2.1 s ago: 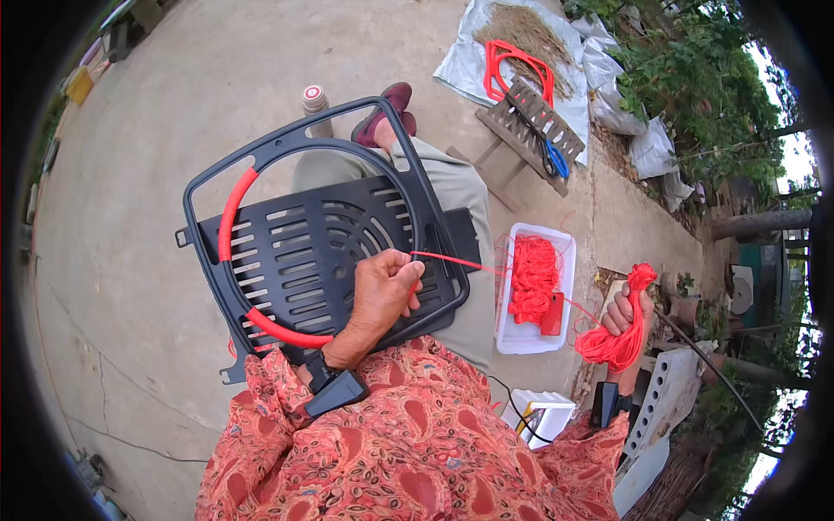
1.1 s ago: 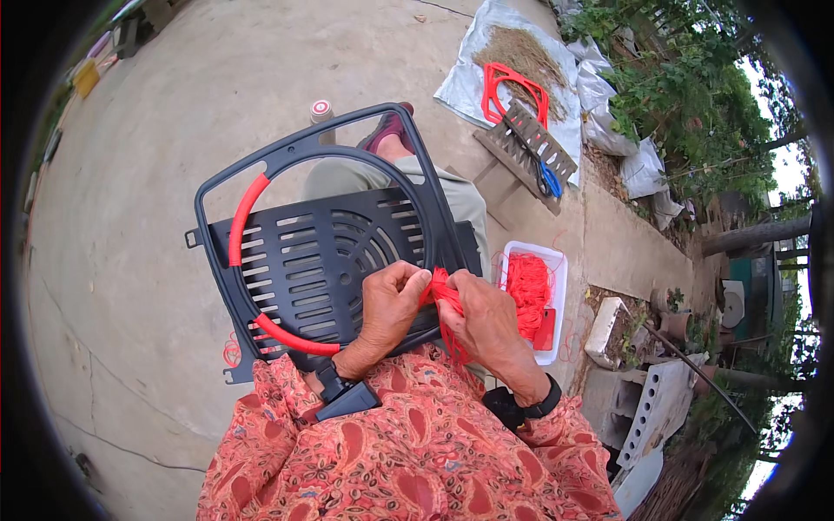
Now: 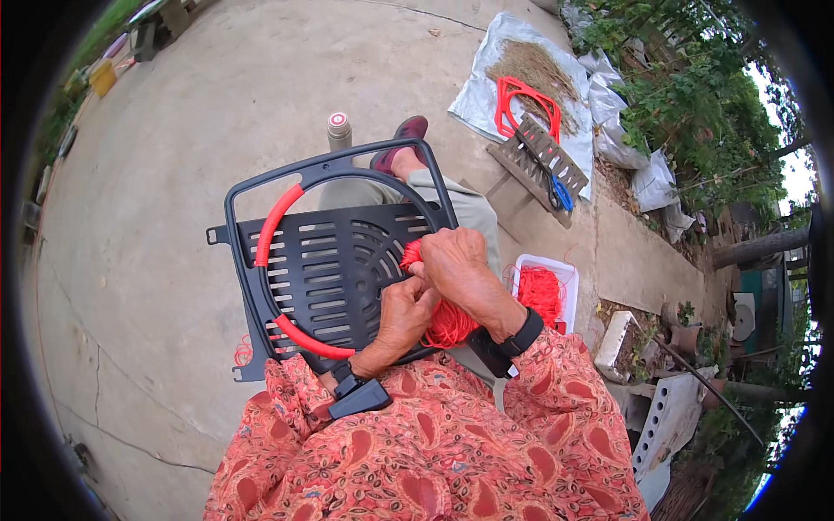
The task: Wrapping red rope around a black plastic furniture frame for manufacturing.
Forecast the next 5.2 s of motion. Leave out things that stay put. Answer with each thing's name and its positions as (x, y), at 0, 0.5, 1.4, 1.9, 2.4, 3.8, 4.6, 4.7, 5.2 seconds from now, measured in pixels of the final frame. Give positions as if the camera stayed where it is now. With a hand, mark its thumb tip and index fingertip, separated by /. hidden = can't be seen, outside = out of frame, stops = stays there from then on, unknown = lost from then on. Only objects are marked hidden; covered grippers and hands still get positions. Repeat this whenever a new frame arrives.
bundle of red rope: (437, 296) (414, 236) (562, 343) (459, 311) (450, 308) (403, 276) (589, 350) (587, 367) (496, 327)
right hand: (419, 269)/(435, 256) (468, 185)/(442, 192) (574, 319)/(564, 317) (451, 321)/(460, 294) (451, 318)/(457, 295) (375, 266)/(386, 238) (611, 310)/(593, 317) (602, 328)/(590, 335) (494, 327)/(492, 299)

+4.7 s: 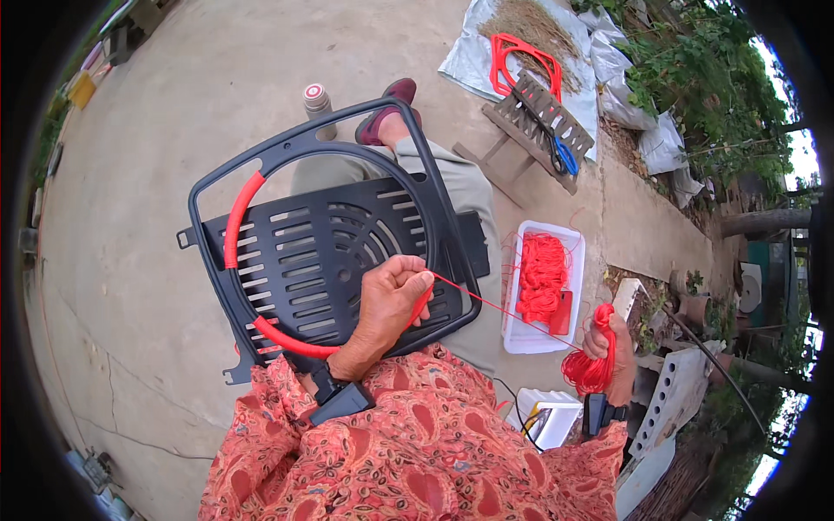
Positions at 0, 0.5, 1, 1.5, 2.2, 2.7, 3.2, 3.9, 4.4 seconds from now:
black plastic frame with red-wrapped ring: (330, 247) (328, 245) (316, 248) (320, 251) (322, 250) (323, 249) (322, 245) (360, 245) (357, 245)
bundle of red rope: (594, 354) (493, 316) (443, 292) (421, 290) (421, 273) (383, 249) (600, 325) (569, 348) (537, 334)
left hand: (426, 269)/(429, 272) (424, 265)/(428, 276) (414, 261)/(414, 267) (414, 264)/(415, 270) (422, 267)/(421, 275) (423, 269)/(423, 277) (422, 267)/(421, 274) (448, 279)/(453, 299) (449, 286)/(453, 300)
right hand: (612, 312)/(599, 319) (492, 317)/(489, 284) (436, 304)/(440, 260) (433, 272)/(433, 256) (391, 234)/(395, 222) (364, 244)/(366, 214) (628, 278)/(610, 285) (581, 315)/(575, 316) (548, 335)/(552, 299)

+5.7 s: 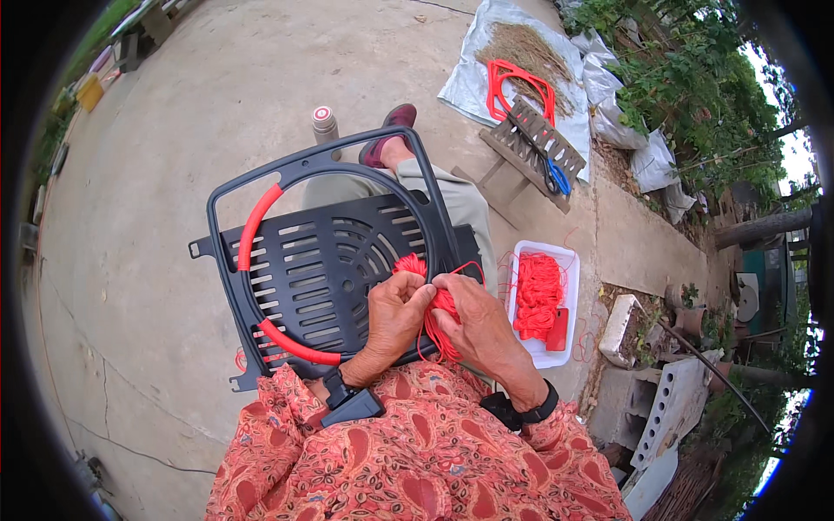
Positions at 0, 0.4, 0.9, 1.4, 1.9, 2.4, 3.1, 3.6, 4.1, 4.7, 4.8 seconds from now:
black plastic frame with red-wrapped ring: (338, 260) (339, 261) (343, 258) (339, 262) (341, 254) (343, 249) (322, 252) (319, 260) (327, 260) stops
bundle of red rope: (435, 305) (439, 316) (414, 286) (395, 247) (585, 345) (528, 319) (446, 291) (424, 289) (436, 310) (414, 287) (410, 282)
left hand: (430, 285)/(426, 289) (429, 289)/(424, 298) (432, 294)/(430, 300) (434, 293)/(431, 300) (429, 280)/(427, 282) (426, 276)/(433, 283) (415, 269)/(413, 271) (414, 275)/(413, 280) (423, 283)/(421, 295) (428, 291)/(426, 296) (428, 290)/(426, 295)
right hand: (442, 301)/(444, 282) (413, 270)/(427, 263) (383, 250)/(393, 237) (391, 239)/(393, 228) (603, 304)/(580, 309) (528, 303)/(522, 294) (431, 307)/(436, 281) (429, 288)/(431, 269) (405, 263)/(416, 257) (383, 248)/(389, 229) (375, 249)/(378, 228)

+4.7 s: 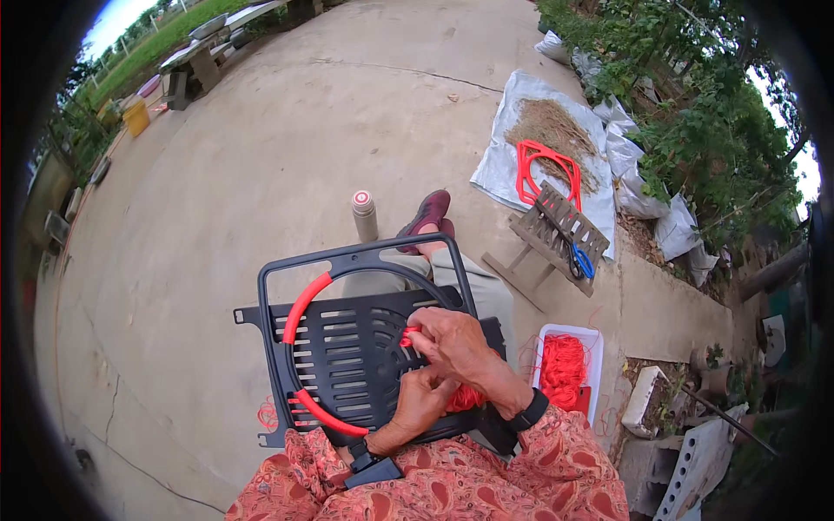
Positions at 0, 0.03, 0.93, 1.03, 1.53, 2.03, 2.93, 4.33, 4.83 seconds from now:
bundle of red rope: (443, 375) (440, 371) (542, 358) (581, 384) (552, 417) (508, 414) (463, 389) (450, 366) (431, 345)
right hand: (417, 339)/(424, 323) (411, 340)/(414, 321) (575, 289)/(549, 291) (611, 334)/(588, 331) (560, 383)/(557, 380) (502, 412)/(507, 399) (463, 393)/(469, 376) (429, 313)/(431, 310) (441, 369)/(448, 361)

